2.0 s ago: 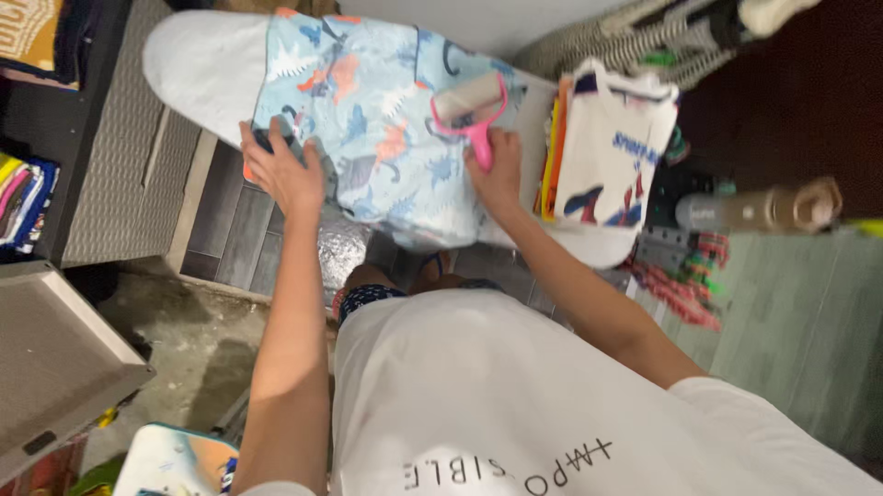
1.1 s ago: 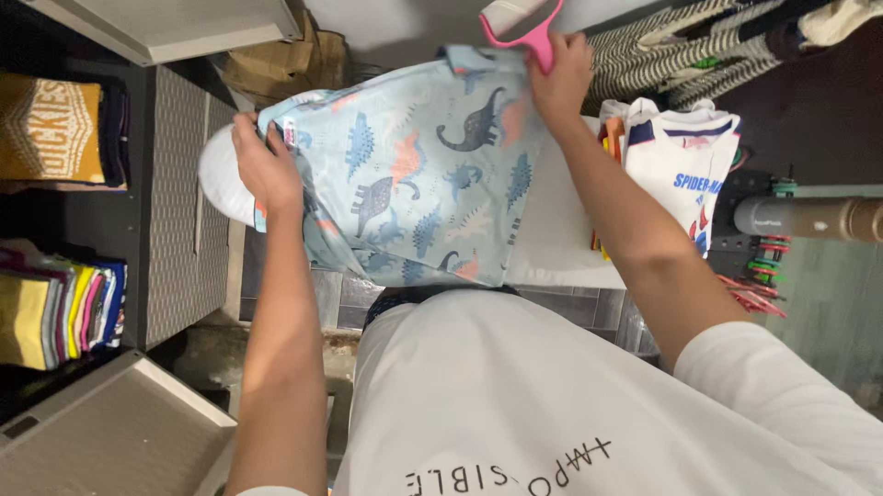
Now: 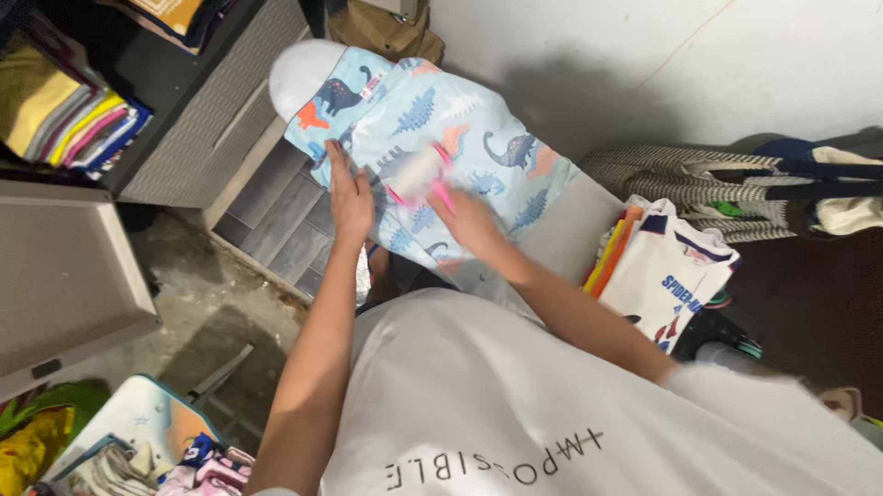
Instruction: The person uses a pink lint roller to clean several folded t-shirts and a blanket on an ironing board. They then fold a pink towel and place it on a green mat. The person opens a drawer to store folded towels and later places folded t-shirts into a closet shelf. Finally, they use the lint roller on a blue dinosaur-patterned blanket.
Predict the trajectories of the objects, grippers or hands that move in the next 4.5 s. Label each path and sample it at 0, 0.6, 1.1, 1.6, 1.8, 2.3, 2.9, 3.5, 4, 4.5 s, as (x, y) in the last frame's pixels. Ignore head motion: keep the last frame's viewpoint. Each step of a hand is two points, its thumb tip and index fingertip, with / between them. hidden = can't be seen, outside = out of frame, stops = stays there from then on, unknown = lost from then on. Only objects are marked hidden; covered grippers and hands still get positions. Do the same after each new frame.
pink lint roller: (421, 178) (364, 113) (454, 213) (481, 251) (466, 231) (421, 194) (364, 123) (363, 137) (475, 249) (374, 147)
light blue dinosaur-patterned cloth: (435, 158) (431, 157) (429, 163) (432, 163) (430, 161) (434, 153) (438, 157) (419, 150) stops
left hand: (360, 172)/(325, 138) (385, 212)/(347, 173) (385, 208)/(347, 168) (402, 227)/(356, 186) (400, 225)/(356, 186) (356, 153)/(312, 116) (311, 107)/(292, 91) (343, 164)/(306, 143) (393, 217)/(356, 171) (350, 192)/(322, 156)
right hand: (432, 201)/(441, 201) (378, 139)/(395, 148) (464, 239)/(470, 240) (488, 271)/(493, 268) (474, 253)/(484, 260) (427, 219)/(434, 218) (376, 154)/(392, 160) (376, 166)/(394, 166) (484, 273)/(489, 262) (382, 182)/(390, 177)

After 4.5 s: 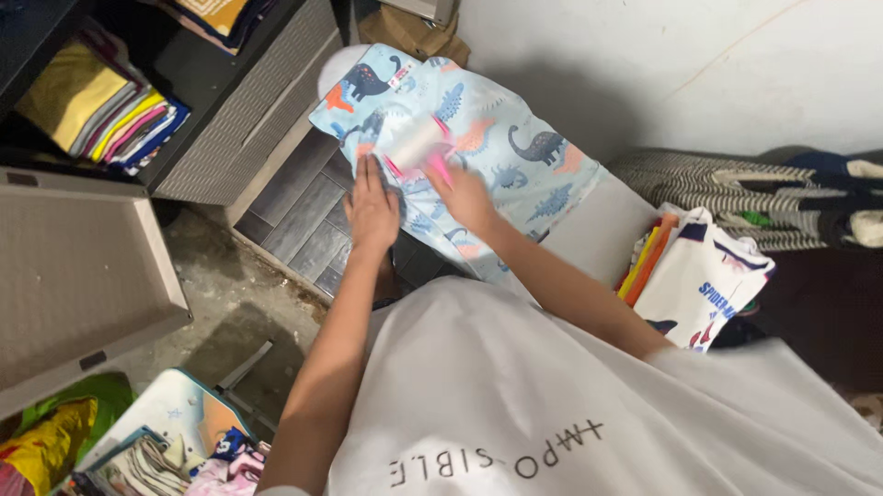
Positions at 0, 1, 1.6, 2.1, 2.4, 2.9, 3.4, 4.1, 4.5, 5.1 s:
pink lint roller: (421, 149) (488, 265) (459, 183) (579, 177) (569, 162) (554, 259) (477, 182) (477, 189) (456, 162) (436, 91)
light blue dinosaur-patterned cloth: (462, 149) (452, 155) (455, 149) (450, 152) (451, 157) (479, 202) (475, 167) (463, 155) (470, 162) (477, 168)
left hand: (395, 193)/(370, 157) (424, 190)/(414, 140) (417, 202)/(404, 136) (497, 263)/(491, 228) (490, 265)/(489, 253) (455, 315)/(443, 311) (443, 178)/(425, 155) (404, 153)/(374, 104) (380, 136)/(371, 112) (402, 162)/(385, 128)
right hand: (429, 183)/(434, 179) (486, 281)/(501, 283) (457, 211)/(469, 214) (558, 209)/(583, 205) (558, 200)/(567, 198) (555, 291)/(561, 286) (484, 207)/(493, 206) (481, 217)/(490, 221) (458, 195)/(465, 192) (438, 124)/(450, 135)

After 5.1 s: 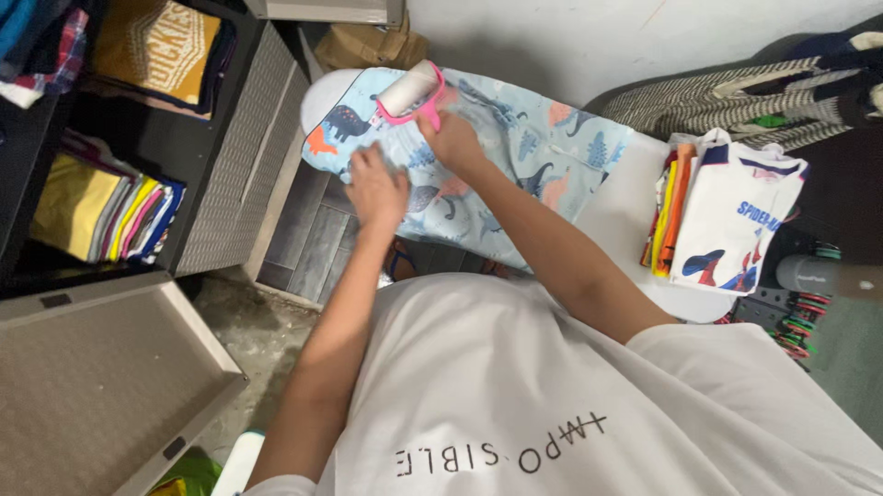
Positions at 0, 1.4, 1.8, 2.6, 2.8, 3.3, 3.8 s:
pink lint roller: (413, 95) (451, 170) (525, 219) (508, 218) (517, 227) (476, 171) (448, 131)
light blue dinosaur-patterned cloth: (476, 158) (470, 148) (466, 155) (459, 150) (465, 151) (462, 150) (470, 158)
left hand: (401, 175)/(374, 147) (453, 233)/(397, 192) (454, 233)/(393, 191) (446, 233)/(388, 178) (450, 229)/(385, 167) (445, 232)/(386, 158) (443, 225)/(389, 156)
right hand: (424, 127)/(438, 134) (470, 194)/(481, 197) (541, 239)/(546, 238) (522, 239)/(527, 236) (527, 250)/(535, 248) (483, 199)/(498, 205) (458, 165)/(473, 167)

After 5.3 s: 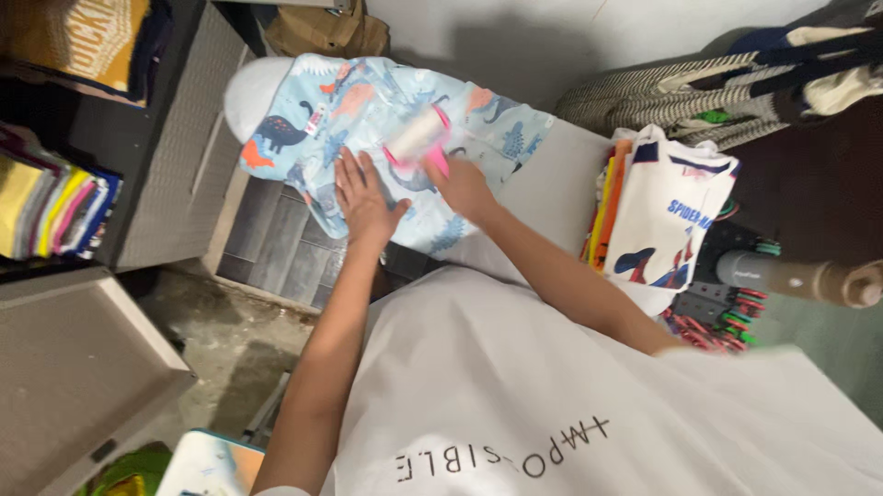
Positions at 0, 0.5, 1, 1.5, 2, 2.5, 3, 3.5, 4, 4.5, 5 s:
pink lint roller: (419, 139) (485, 239) (506, 109) (529, 229) (429, 142) (503, 235) (440, 163) (391, 122) (514, 229) (396, 127) (449, 162)
light blue dinosaur-patterned cloth: (393, 145) (404, 146) (389, 152) (423, 188) (431, 203) (431, 183) (428, 196) (423, 192) (427, 180) (426, 195) (421, 194)
left hand: (408, 206)/(358, 153) (412, 210)/(387, 153) (452, 219)/(448, 208) (450, 273)/(438, 266) (416, 201)/(373, 161) (420, 201)/(371, 161) (419, 200)/(371, 161) (414, 205)/(365, 157) stops
right hand: (426, 168)/(446, 183) (492, 260)/(499, 254) (502, 157)/(518, 141) (534, 264)/(546, 251) (445, 167)/(457, 166) (509, 255)/(519, 254) (453, 192)/(457, 187) (407, 149)/(416, 151) (521, 249)/(527, 249) (411, 153)/(420, 146) (459, 192)/(471, 195)

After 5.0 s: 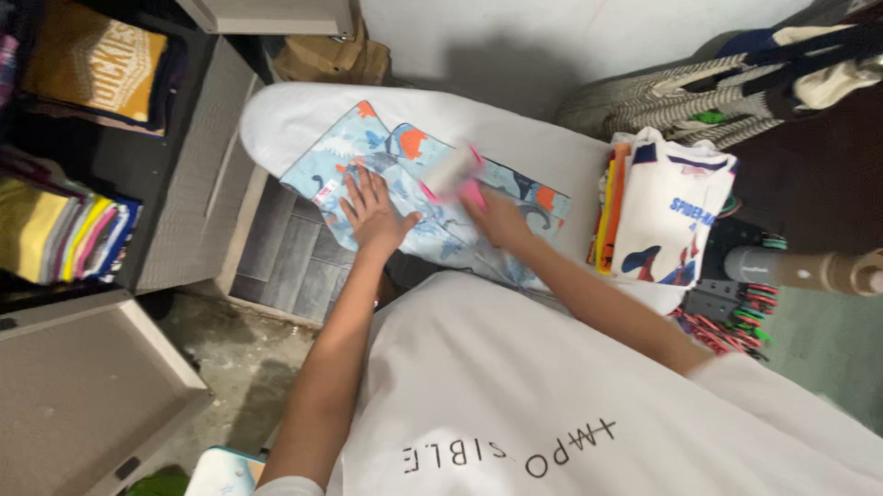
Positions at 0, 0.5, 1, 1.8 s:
pink lint roller: (454, 175) (497, 227) (432, 133) (520, 134)
light blue dinosaur-patterned cloth: (428, 207) (430, 196) (434, 204) (412, 172)
left hand: (422, 217)/(372, 172) (420, 220)/(371, 176) (380, 187)/(356, 171) (325, 97)/(313, 92)
right hand: (465, 203)/(477, 206) (507, 249)/(516, 249) (454, 169)/(469, 160) (536, 171)/(548, 156)

